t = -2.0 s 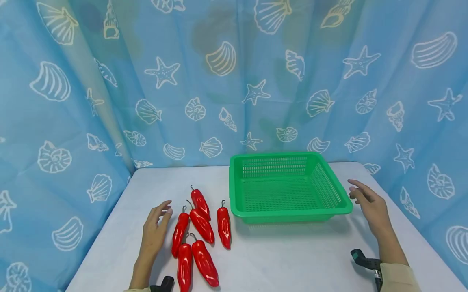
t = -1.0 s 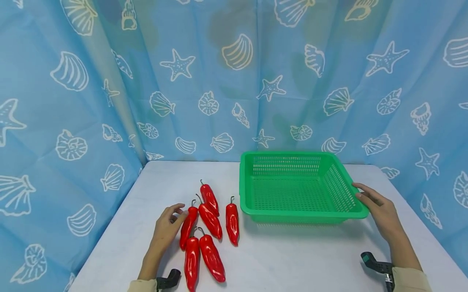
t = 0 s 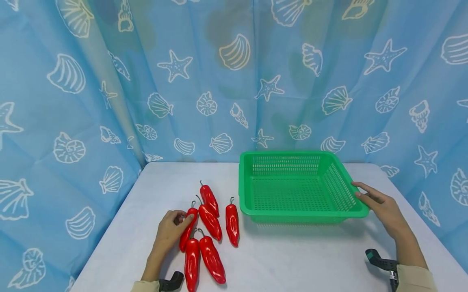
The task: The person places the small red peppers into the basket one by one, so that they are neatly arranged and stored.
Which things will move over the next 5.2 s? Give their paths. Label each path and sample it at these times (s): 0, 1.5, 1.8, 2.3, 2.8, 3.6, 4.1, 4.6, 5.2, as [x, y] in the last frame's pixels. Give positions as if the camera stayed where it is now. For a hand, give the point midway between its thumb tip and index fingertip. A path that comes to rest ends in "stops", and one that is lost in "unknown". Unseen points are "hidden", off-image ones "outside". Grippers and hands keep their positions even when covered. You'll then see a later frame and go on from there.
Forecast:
small red pepper: [188, 227] [185, 229] [184, 226] [186, 221] [192, 210] [207, 196] [218, 191] [230, 186] [243, 182]
left hand: [196, 214] [192, 217] [191, 213] [194, 207] [199, 197] [213, 184] [224, 179] [235, 175] [247, 171]

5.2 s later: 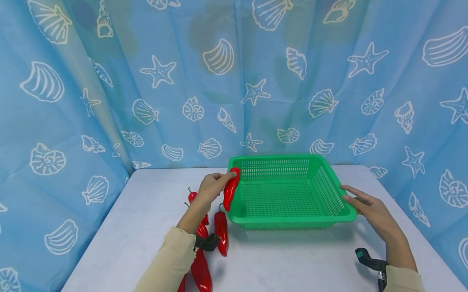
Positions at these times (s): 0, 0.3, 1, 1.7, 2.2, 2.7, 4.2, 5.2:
small red pepper: [230, 188] [241, 184] [259, 181] [279, 183] [284, 186] [290, 190] [307, 200] [305, 201]
left hand: [235, 176] [245, 174] [261, 171] [280, 173] [284, 177] [290, 179] [305, 187] [308, 182]

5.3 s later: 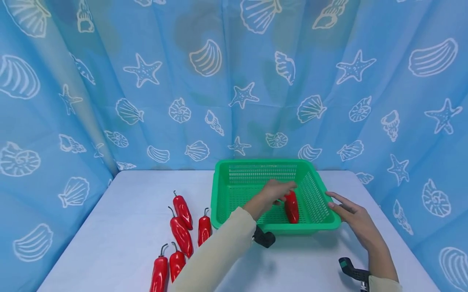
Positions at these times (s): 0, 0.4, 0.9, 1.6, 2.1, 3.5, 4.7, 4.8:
small red pepper: [159, 277] [159, 277] [159, 277] [159, 277] [159, 277] [159, 277] [159, 277] [147, 288]
left hand: [296, 186] [288, 183] [275, 183] [249, 189] [228, 191] [175, 217] [166, 252] [166, 254]

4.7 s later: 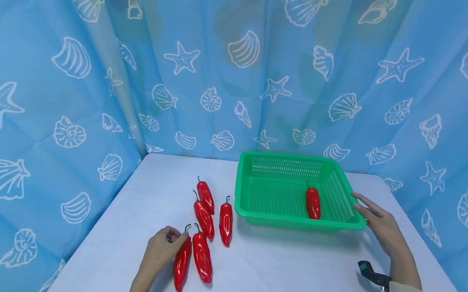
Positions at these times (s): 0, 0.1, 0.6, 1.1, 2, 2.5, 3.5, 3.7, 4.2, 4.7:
small red pepper: [182, 261] [181, 262] [182, 261] [183, 255] [202, 228] [226, 209] [249, 193] [254, 192] [268, 185] [280, 181]
left hand: [190, 234] [190, 236] [191, 242] [188, 236] [205, 206] [225, 190] [248, 176] [253, 174] [264, 171] [276, 168]

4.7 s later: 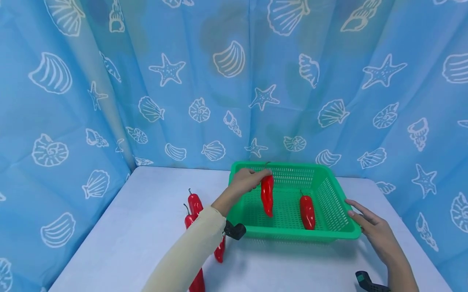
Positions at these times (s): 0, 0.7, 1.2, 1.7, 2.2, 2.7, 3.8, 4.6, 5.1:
small red pepper: [267, 194] [280, 197] [285, 198] [286, 199] [289, 207] [294, 213] [302, 215] stops
left hand: [267, 177] [280, 181] [285, 182] [284, 185] [287, 189] [293, 195] [293, 197] [275, 185] [273, 178]

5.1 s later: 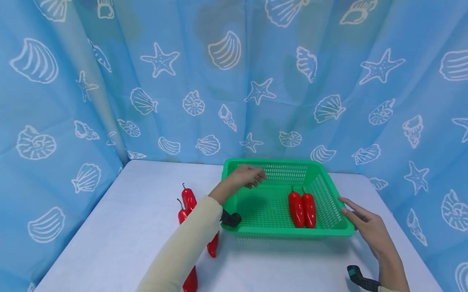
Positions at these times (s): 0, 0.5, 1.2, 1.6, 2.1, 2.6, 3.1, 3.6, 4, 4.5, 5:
small red pepper: [191, 280] [191, 280] [191, 280] [191, 280] [191, 280] [191, 280] [191, 280] [182, 272] [179, 275] [177, 273] [181, 267]
left hand: [268, 174] [248, 169] [208, 180] [199, 190] [186, 212] [183, 229] [185, 241] [187, 247] [187, 249] [185, 246] [190, 236]

